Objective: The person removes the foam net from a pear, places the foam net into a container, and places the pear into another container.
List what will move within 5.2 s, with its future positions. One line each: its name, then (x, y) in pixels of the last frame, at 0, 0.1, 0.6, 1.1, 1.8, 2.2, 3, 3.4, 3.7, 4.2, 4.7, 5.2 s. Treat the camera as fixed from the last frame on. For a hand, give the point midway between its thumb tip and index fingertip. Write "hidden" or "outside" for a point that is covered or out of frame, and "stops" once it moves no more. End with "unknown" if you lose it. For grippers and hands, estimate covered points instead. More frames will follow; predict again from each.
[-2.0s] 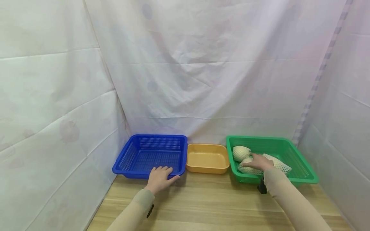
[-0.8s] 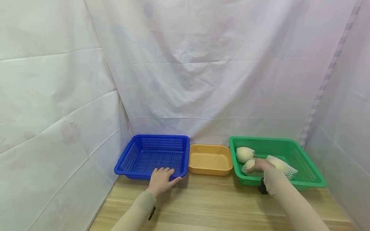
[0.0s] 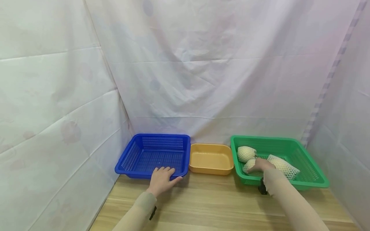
yellow pear: (254, 166) (254, 166) (254, 166) (254, 166) (257, 166) (258, 165) (260, 163) (260, 161) (261, 160) (261, 159) (262, 158) (261, 156)
white foam net: (254, 167) (254, 167) (254, 167) (254, 166) (257, 166) (258, 166) (260, 165) (260, 163) (261, 162) (261, 161) (261, 159) (261, 158)
right hand: (253, 170) (254, 170) (254, 169) (255, 169) (257, 169) (258, 168) (261, 164) (262, 162) (262, 161) (262, 159) stops

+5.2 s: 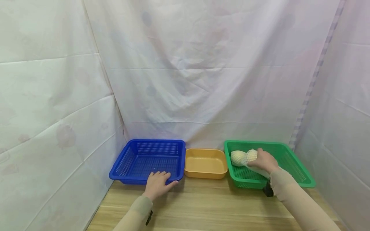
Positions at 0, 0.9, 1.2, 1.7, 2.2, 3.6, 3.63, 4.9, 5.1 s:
yellow pear: (253, 157) (251, 156) (250, 155) (248, 155) (246, 155) (233, 155) (232, 156) (218, 168) (216, 170)
white foam net: (253, 159) (251, 158) (250, 157) (248, 157) (246, 157) (232, 156) (232, 157) (216, 169) (215, 171)
right hand: (254, 159) (251, 158) (250, 157) (248, 157) (246, 156) (232, 156) (232, 156) (215, 170) (214, 172)

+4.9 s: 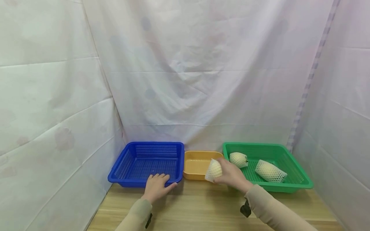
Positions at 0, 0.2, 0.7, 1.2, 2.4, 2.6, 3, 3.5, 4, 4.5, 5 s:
yellow pear: (217, 169) (215, 171) (214, 177) (213, 184) (212, 193) stops
white foam net: (216, 171) (214, 173) (213, 179) (212, 185) (211, 195) stops
left hand: (173, 183) (173, 183) (173, 183) (173, 182) (173, 182) (173, 182) (173, 182) (173, 182) (178, 179) (190, 180) (203, 190)
right hand: (214, 171) (214, 173) (212, 179) (211, 185) (210, 197) stops

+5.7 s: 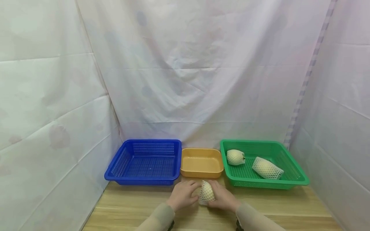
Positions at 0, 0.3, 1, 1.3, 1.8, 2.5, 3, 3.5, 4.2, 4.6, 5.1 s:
left hand: (200, 193) (200, 192) (205, 194) (206, 194) (209, 195) (209, 195) (208, 196) stops

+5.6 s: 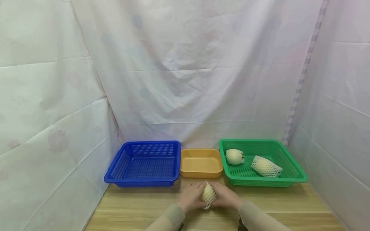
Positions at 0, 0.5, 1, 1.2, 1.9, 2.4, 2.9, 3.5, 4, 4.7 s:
yellow pear: (207, 193) (207, 193) (204, 192) (203, 192) (201, 192) (198, 192) (195, 191) (194, 191) stops
white foam net: (210, 194) (211, 195) (208, 193) (209, 193) (208, 192) (210, 192) (211, 192) (213, 191) (215, 190) (212, 180)
left hand: (207, 195) (207, 195) (204, 195) (203, 195) (200, 196) (197, 195) (194, 194) (192, 194) stops
right hand: (209, 196) (207, 196) (208, 195) (208, 194) (209, 193) (211, 193) (214, 195) (215, 193) (217, 193) (215, 181)

